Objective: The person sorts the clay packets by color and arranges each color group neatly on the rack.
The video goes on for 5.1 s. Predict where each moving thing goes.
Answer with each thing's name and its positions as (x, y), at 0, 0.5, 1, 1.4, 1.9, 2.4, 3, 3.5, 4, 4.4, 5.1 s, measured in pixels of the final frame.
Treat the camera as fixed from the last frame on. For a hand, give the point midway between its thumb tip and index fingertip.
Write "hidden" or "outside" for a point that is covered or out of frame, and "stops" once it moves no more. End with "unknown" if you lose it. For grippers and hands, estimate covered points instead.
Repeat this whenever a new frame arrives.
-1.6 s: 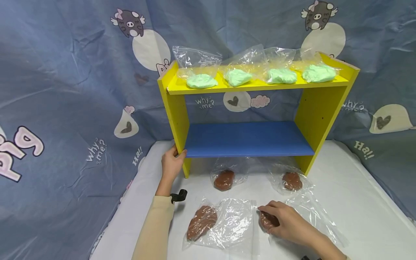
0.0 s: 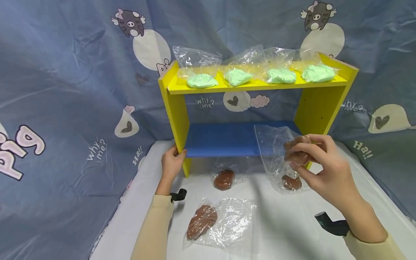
brown clay packet: (298, 152) (290, 138) (288, 143) (287, 139) stops
right hand: (287, 158) (287, 142) (279, 141) (279, 137) (277, 136) (283, 145) (286, 164) (281, 175) (278, 183) stops

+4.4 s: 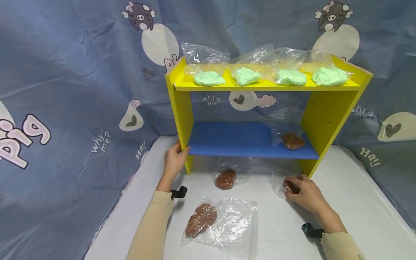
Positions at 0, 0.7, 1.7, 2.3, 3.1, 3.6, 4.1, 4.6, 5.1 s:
brown clay packet: (291, 187) (290, 184) (279, 179) (281, 144) (259, 137) (261, 140) stops
right hand: (282, 187) (281, 184) (273, 177) (276, 141) (252, 136) (253, 142) (250, 147) (251, 149) (265, 153)

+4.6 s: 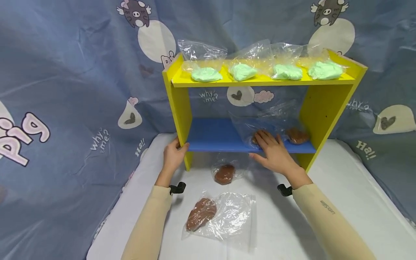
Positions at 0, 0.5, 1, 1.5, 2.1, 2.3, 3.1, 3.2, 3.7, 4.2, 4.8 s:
brown clay packet: (202, 214) (202, 214) (202, 214) (202, 214) (204, 214) (206, 214) (207, 210) (210, 212) (209, 201) (207, 178) (204, 146)
left hand: (183, 140) (177, 140) (188, 156) (203, 188) (207, 214) (209, 215) (208, 208) (210, 209) (210, 200) (203, 173) (198, 142)
right hand: (249, 144) (263, 148) (283, 152) (289, 155) stops

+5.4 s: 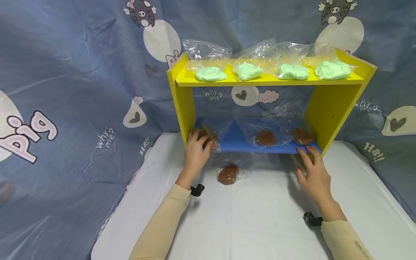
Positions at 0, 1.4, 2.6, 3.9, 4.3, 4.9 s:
left hand: (206, 138) (200, 136) (213, 158) (227, 173) stops

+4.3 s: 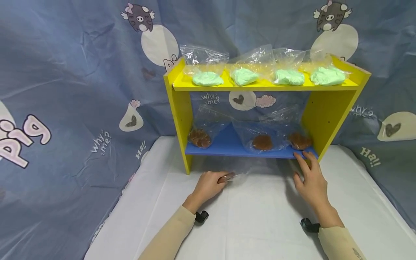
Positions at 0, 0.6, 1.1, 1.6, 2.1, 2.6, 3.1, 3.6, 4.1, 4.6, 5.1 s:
brown clay packet: (225, 178) (223, 175) (219, 151) (222, 130) (221, 129) (221, 129) (225, 137) (228, 140) stops
left hand: (224, 177) (225, 176) (219, 150) (217, 130) (218, 129) (219, 128) (226, 135) (232, 145) (232, 149) stops

